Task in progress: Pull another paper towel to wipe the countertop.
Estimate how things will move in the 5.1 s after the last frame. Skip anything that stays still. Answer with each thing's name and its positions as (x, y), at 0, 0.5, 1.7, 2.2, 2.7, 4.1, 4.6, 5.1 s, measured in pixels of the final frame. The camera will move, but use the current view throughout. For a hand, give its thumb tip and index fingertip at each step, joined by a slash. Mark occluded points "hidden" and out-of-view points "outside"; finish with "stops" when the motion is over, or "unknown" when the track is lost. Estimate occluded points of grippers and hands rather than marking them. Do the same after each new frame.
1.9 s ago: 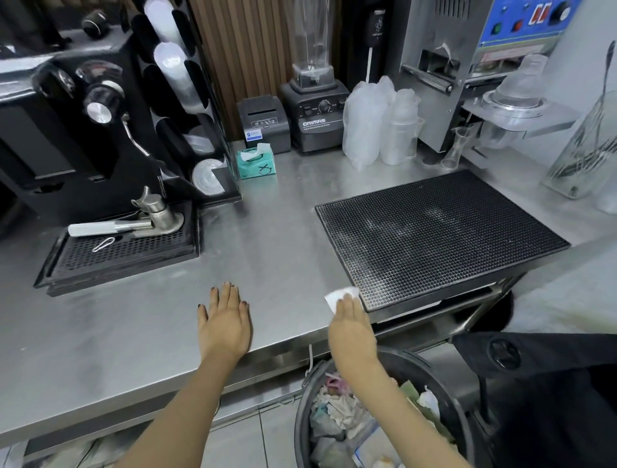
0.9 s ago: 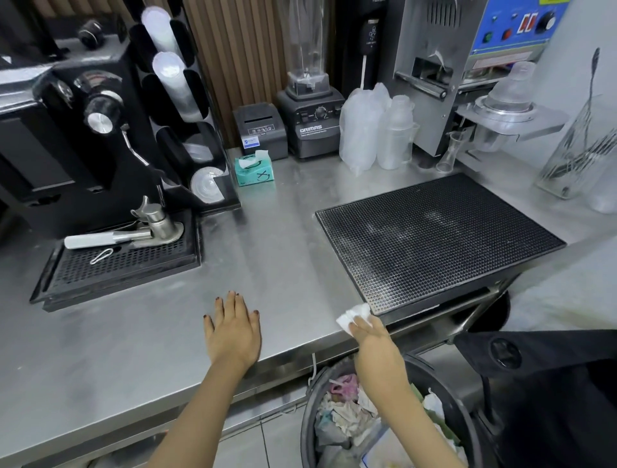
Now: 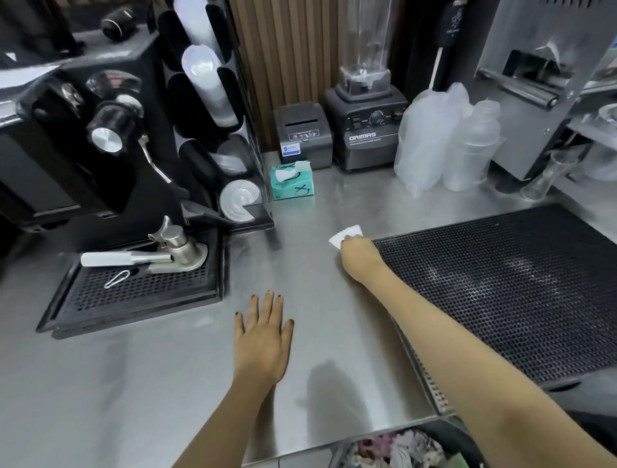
white paper towel: (345, 236) (365, 290) (339, 290) (421, 437) (308, 402) (342, 398) (412, 325) (465, 445)
left hand: (287, 316)/(277, 290) (288, 320)/(278, 290) (285, 316)/(277, 292) (280, 329)/(283, 321) (219, 362)/(216, 331) (229, 366)/(227, 340) (298, 391)/(294, 351) (296, 390)/(293, 351)
right hand: (354, 249)/(347, 246) (370, 324)/(371, 316) (340, 313)/(326, 288) outside/(422, 410) (324, 451)/(306, 388) (348, 447)/(333, 392) (416, 357)/(402, 322) outside

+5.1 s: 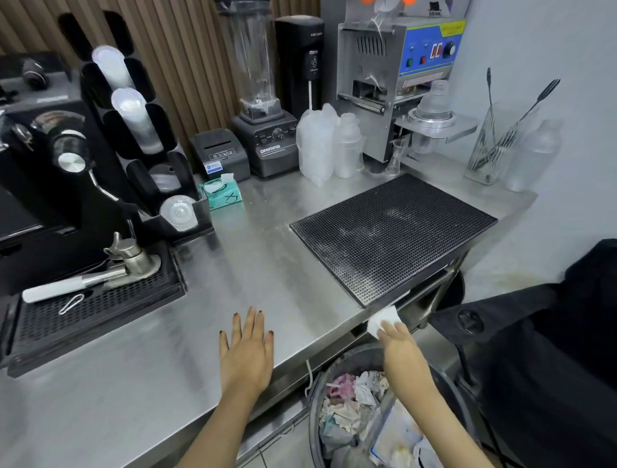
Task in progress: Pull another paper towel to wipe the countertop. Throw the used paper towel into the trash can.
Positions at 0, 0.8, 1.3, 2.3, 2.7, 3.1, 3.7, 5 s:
white paper towel: (383, 320) (351, 282) (398, 341) (344, 343) (150, 399) outside outside outside
left hand: (266, 330)/(257, 308) (265, 329)/(257, 307) (278, 318)/(269, 330) (332, 316)/(336, 317) (127, 405)/(131, 399) outside outside outside
right hand: (396, 376)/(378, 349) (377, 323)/(352, 292) (422, 360)/(391, 335) (351, 332)/(347, 329) (162, 389)/(166, 386) outside outside outside

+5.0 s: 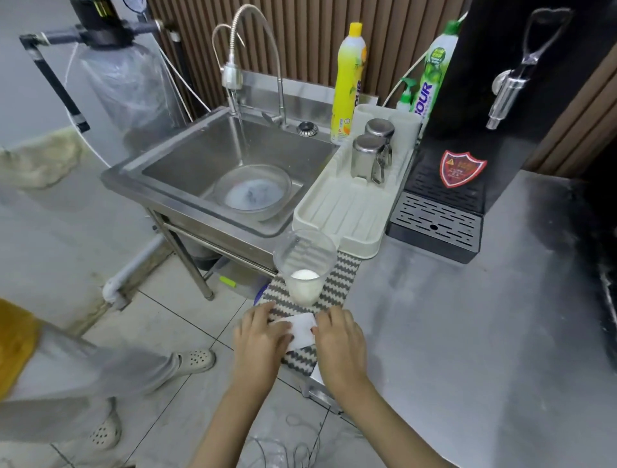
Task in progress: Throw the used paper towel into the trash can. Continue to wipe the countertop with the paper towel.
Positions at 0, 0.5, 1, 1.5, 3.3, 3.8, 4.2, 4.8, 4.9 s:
white paper towel: (300, 331) (285, 334) (289, 332) (298, 333) (546, 275) (551, 264) (546, 275) (574, 260) (570, 250)
left hand: (289, 347)/(287, 337) (265, 336)/(268, 335) (279, 336)/(278, 332) (278, 334)/(282, 336) (493, 310)/(483, 287) (491, 308)/(480, 286) (485, 309)/(475, 291) (490, 308)/(480, 285) (490, 307)/(479, 285)
right hand: (309, 342)/(314, 333) (286, 346)/(288, 348) (293, 333)/(294, 344) (309, 328)/(307, 306) (546, 286)/(538, 281) (561, 278)/(549, 269) (561, 284)/(554, 276) (595, 270)/(591, 266) (593, 257)/(593, 258)

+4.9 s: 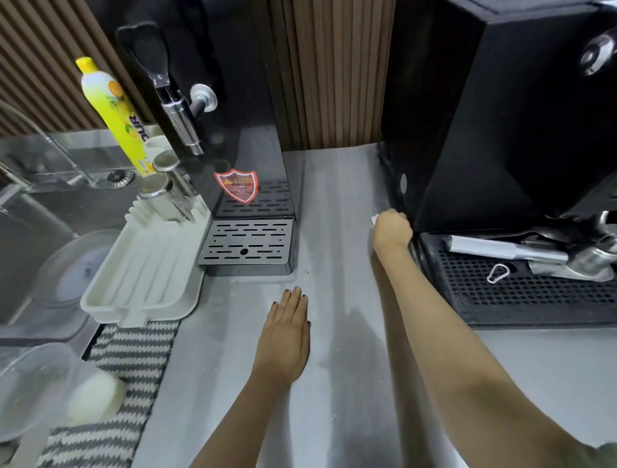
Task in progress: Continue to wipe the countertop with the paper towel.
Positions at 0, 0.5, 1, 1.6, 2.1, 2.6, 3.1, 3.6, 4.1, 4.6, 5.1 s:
white paper towel: (375, 220) (353, 361) (347, 448) (457, 426) (500, 445) (472, 420) (460, 370) (429, 408) outside (593, 462) outside
left hand: (305, 319)/(303, 293) (304, 317)/(302, 291) (307, 326)/(310, 300) (324, 376)/(325, 340) (383, 366)/(381, 336) (393, 360)/(386, 325) (396, 363)/(386, 326) (391, 358)/(387, 325) (412, 380)/(416, 363) (550, 376)/(549, 346) (582, 396)/(552, 346)
right hand: (390, 221)/(395, 219) (349, 384)/(357, 379) outside (466, 438)/(457, 417) (510, 454)/(497, 443) (477, 467)/(469, 444) (470, 390)/(454, 376) (440, 453)/(427, 438) outside outside outside

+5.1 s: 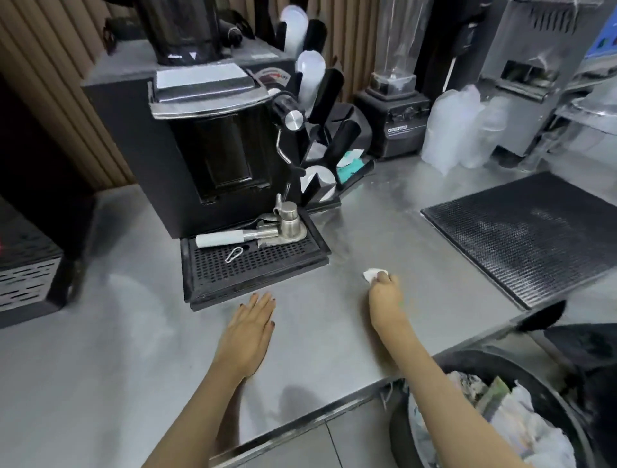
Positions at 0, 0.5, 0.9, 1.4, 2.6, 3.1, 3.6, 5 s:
white paper towel: (373, 276) (384, 259) (368, 327) (403, 265) (373, 211) (431, 271) (445, 294) (402, 300)
left hand: (270, 321)/(272, 295) (272, 320)/(273, 296) (266, 324)/(268, 318) (356, 285)/(348, 262) (352, 287)/(346, 271) (356, 283)/(347, 265) stops
right hand: (378, 283)/(374, 279) (396, 266)/(388, 262) (384, 383)/(380, 362) (416, 268)/(401, 268) (383, 211)/(379, 211) (438, 282)/(430, 283) (454, 314)/(445, 311) (410, 323)/(403, 312)

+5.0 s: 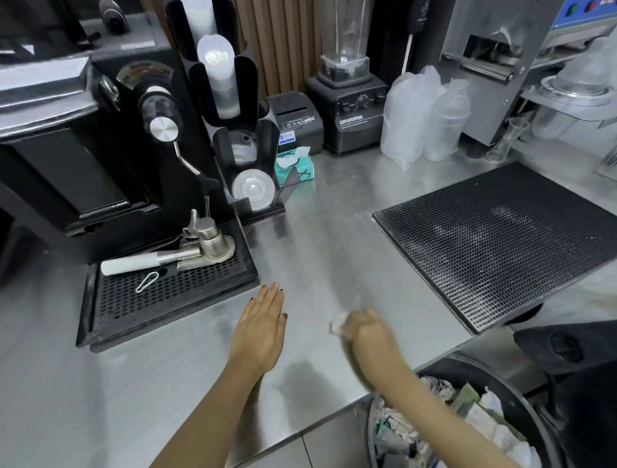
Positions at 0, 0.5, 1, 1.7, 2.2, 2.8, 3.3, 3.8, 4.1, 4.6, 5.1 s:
white paper towel: (339, 324) (358, 281) (337, 252) (281, 238) (296, 249) (308, 263) (291, 250) (307, 285) (272, 225) (313, 234) (339, 259)
left hand: (282, 313)/(279, 285) (280, 313)/(279, 284) (279, 311)/(280, 283) (280, 309)/(280, 283) (281, 309)/(281, 284) (282, 315)/(284, 302) (281, 316)/(282, 302) (285, 318)/(285, 308) (303, 286)/(288, 278) (303, 273)/(283, 257) (303, 247)/(294, 252)
right hand: (348, 351)/(339, 340) (364, 286)/(358, 284) (340, 251)/(340, 254) (289, 242)/(287, 242) (304, 250)/(303, 249) (313, 270)/(312, 275) (296, 246)/(298, 244) (314, 296)/(311, 298) (275, 222)/(273, 227) (320, 234)/(319, 234) (355, 297)/(351, 282)

